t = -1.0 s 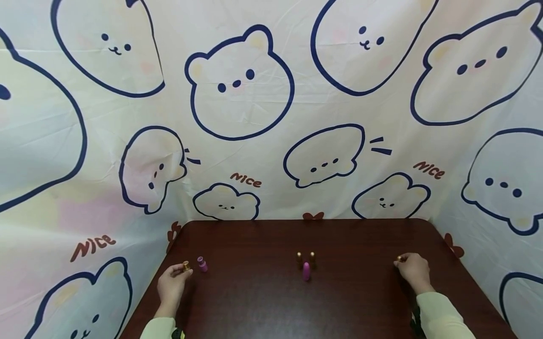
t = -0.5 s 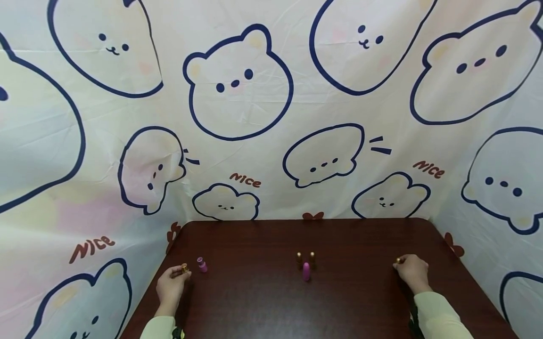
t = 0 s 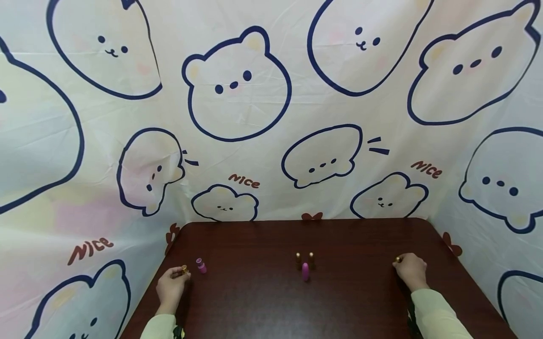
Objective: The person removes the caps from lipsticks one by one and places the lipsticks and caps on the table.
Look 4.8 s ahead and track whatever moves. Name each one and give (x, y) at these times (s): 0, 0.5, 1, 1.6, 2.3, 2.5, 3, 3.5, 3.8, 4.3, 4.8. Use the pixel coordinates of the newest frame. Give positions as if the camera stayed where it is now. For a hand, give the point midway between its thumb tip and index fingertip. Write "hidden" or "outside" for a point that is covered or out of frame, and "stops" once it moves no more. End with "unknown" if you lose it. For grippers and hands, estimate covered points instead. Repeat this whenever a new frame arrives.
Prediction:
right hand: (391, 263) (392, 263) (392, 264) (388, 248) (339, 244) (328, 249) (310, 256) (305, 258) (304, 259) (304, 259) (307, 254)

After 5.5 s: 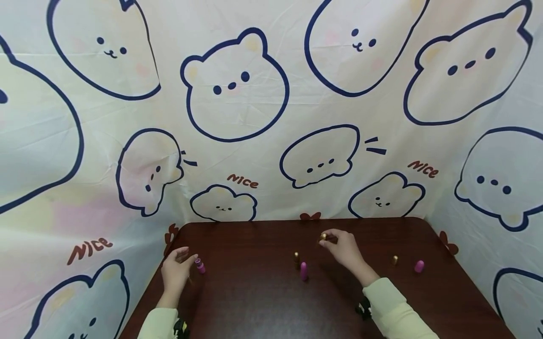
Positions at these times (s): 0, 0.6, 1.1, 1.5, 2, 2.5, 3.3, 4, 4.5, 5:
gold lipstick tube: (321, 242) (316, 239) (313, 234) (308, 233) (303, 228) (300, 225) (295, 227) (293, 229) stops
gold lipstick cap: (323, 236) (324, 232) (324, 230) (321, 229) (318, 225) (315, 224) (310, 225) stops
left hand: (186, 252) (216, 237) (243, 234) (261, 235) (275, 233) (285, 229) (291, 228) stops
right hand: (316, 240) (317, 234) (316, 231) (313, 229) (311, 225) (309, 224) (303, 225) stops

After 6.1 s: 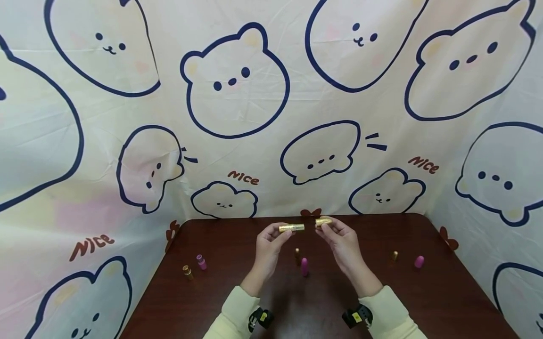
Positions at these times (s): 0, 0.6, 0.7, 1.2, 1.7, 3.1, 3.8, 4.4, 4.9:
gold lipstick tube: (290, 228) (284, 229) (282, 230) (279, 236) (269, 241) (242, 243) (233, 245) (225, 249) (221, 250)
gold lipstick cap: (323, 221) (333, 225) (335, 226) (342, 229) (352, 230) (369, 243) (372, 247) stops
left hand: (284, 229) (278, 229) (277, 229) (274, 235) (266, 239) (239, 244) (230, 247) (224, 249) (217, 251)
right hand: (316, 222) (326, 225) (327, 226) (335, 229) (346, 231) (361, 246) (365, 249) stops

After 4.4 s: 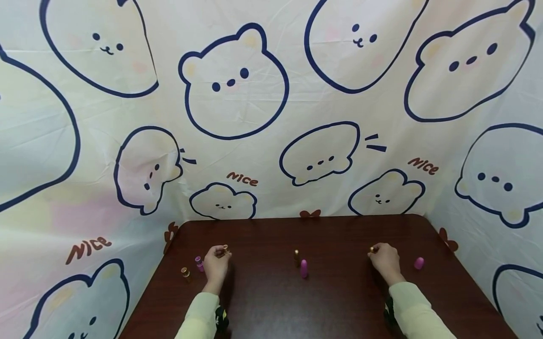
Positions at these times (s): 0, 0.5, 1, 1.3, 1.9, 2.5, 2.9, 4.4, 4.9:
right hand: (366, 252) (367, 254) (368, 257) (368, 258) (368, 260) (369, 261) (370, 257) (300, 262) (296, 266)

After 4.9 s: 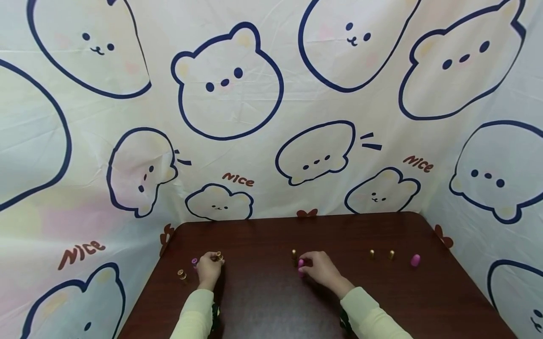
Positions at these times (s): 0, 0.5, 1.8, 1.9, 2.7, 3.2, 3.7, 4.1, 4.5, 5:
pink lipstick tube: (302, 274) (302, 273) (305, 261) (306, 259) (303, 241) (302, 232) (301, 226) (299, 223) (297, 223) (294, 223)
pink lipstick cap: (301, 264) (301, 264) (310, 251) (311, 250) (315, 234) (316, 226) (317, 221) (315, 220) (313, 219) (311, 219)
left hand: (215, 259) (215, 259) (214, 249) (213, 248) (228, 233) (244, 227) (260, 227) (272, 227) (281, 226) (287, 223)
right hand: (294, 266) (293, 266) (302, 254) (303, 253) (307, 234) (309, 226) (309, 221) (308, 219) stops

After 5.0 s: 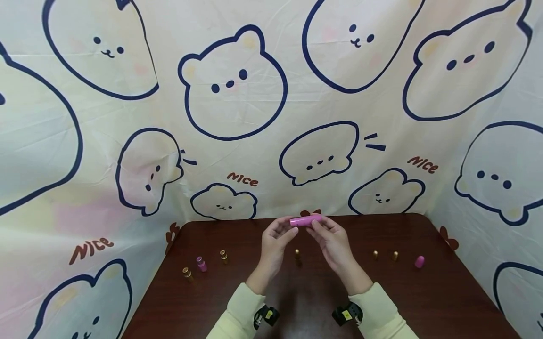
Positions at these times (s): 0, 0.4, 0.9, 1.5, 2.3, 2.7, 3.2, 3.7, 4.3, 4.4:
pink lipstick tube: (297, 222) (295, 222) (293, 224) (292, 224) (291, 226) (287, 223) (283, 225) (280, 226) (276, 229) (275, 229)
pink lipstick cap: (314, 218) (312, 219) (311, 220) (310, 221) (309, 222) (315, 219) (320, 218) (323, 221) (329, 224) (330, 224)
left hand: (290, 223) (291, 222) (291, 222) (290, 224) (289, 225) (282, 224) (277, 225) (274, 226) (270, 228) (269, 228)
right hand: (307, 218) (305, 219) (303, 220) (301, 221) (301, 222) (307, 218) (314, 216) (317, 218) (323, 222) (324, 222)

